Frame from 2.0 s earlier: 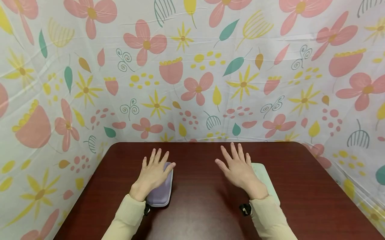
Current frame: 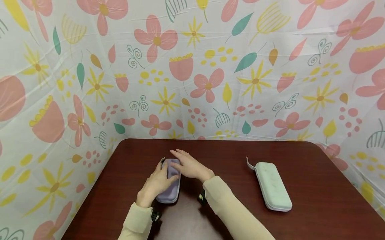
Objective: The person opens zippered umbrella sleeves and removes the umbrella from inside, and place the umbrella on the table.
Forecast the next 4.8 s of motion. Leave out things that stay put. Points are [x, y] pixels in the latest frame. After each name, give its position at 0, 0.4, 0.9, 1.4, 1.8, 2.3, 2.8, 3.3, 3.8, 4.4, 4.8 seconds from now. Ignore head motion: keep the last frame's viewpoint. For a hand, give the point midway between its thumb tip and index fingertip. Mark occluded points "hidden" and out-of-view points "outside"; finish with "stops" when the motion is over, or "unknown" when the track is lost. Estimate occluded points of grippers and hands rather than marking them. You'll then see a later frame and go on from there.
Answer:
left hand: [178, 167] [178, 170] [179, 172] [180, 172] [180, 172] [179, 175] [180, 180] [180, 180] [181, 182] [182, 183] [183, 184]
right hand: [177, 158] [173, 159] [174, 161] [175, 162] [179, 163] [183, 165] [189, 169] [195, 168] [198, 168] [198, 169] [198, 172]

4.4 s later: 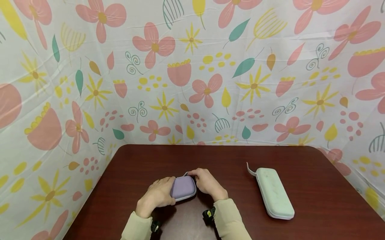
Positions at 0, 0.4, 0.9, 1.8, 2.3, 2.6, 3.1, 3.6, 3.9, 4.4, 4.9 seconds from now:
right hand: [198, 175] [197, 178] [198, 184] [202, 185] stops

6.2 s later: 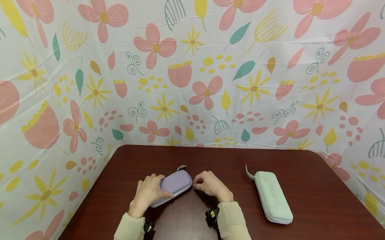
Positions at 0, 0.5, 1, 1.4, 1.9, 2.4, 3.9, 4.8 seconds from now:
right hand: [200, 187] [200, 186] [198, 187] [197, 187] [197, 187] [198, 188] [193, 188] [191, 189]

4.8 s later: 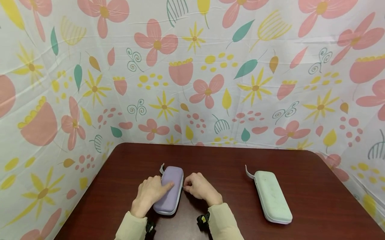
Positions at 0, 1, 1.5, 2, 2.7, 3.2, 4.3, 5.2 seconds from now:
left hand: [174, 185] [177, 174] [180, 179] [178, 180] [178, 178] [178, 178] [170, 180] [169, 184]

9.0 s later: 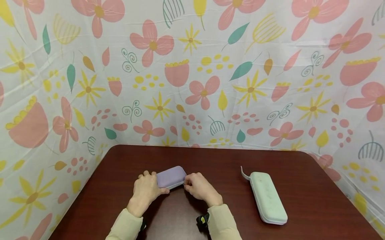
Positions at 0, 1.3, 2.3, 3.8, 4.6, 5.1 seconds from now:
right hand: [191, 187] [190, 187] [189, 188] [182, 195] [184, 189] [188, 182]

